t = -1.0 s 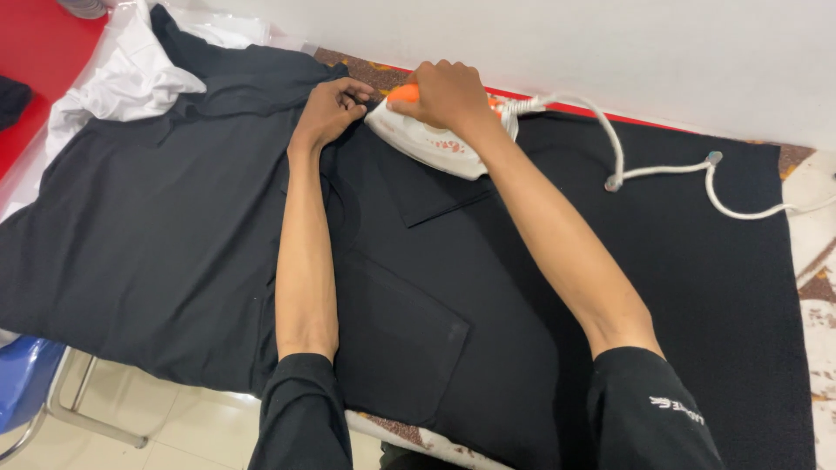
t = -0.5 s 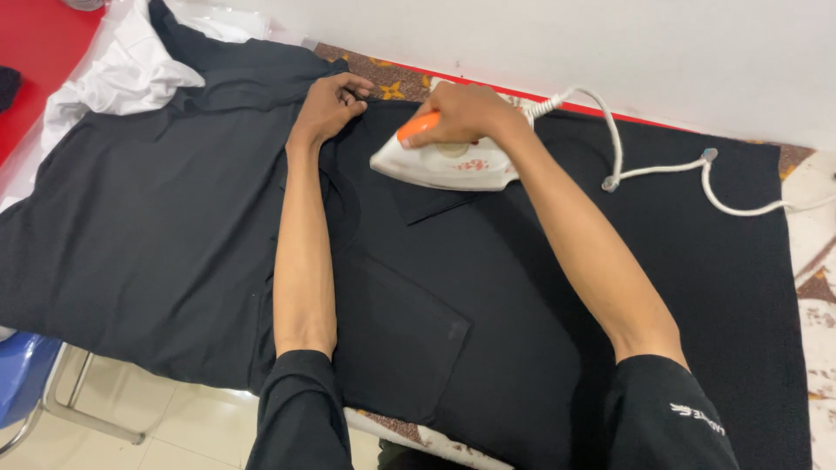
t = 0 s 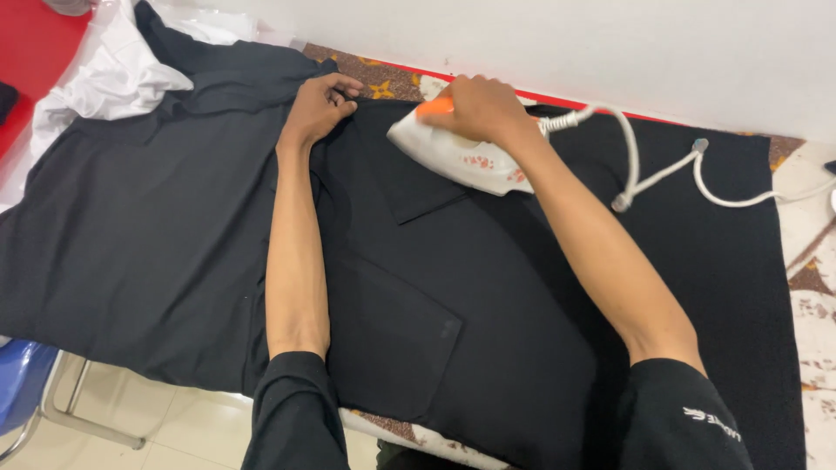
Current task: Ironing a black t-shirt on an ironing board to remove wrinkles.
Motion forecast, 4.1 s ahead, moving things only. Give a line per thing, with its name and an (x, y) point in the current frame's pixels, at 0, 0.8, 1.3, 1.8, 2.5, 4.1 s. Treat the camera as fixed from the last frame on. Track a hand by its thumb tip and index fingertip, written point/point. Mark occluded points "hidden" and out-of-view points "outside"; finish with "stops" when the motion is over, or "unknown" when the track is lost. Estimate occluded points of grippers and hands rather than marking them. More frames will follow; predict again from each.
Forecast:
white and orange clothes iron: (468, 146) (512, 134) (705, 179) (816, 214) outside outside
left hand: (352, 101)/(363, 86) (354, 99)/(363, 85) (355, 100)/(363, 87) (354, 106)/(364, 90) (353, 106)/(361, 89) (442, 199)/(469, 169)
right hand: (423, 119)/(450, 123) (480, 84)/(503, 85) (680, 126)/(699, 125) (823, 155)/(835, 175) outside outside

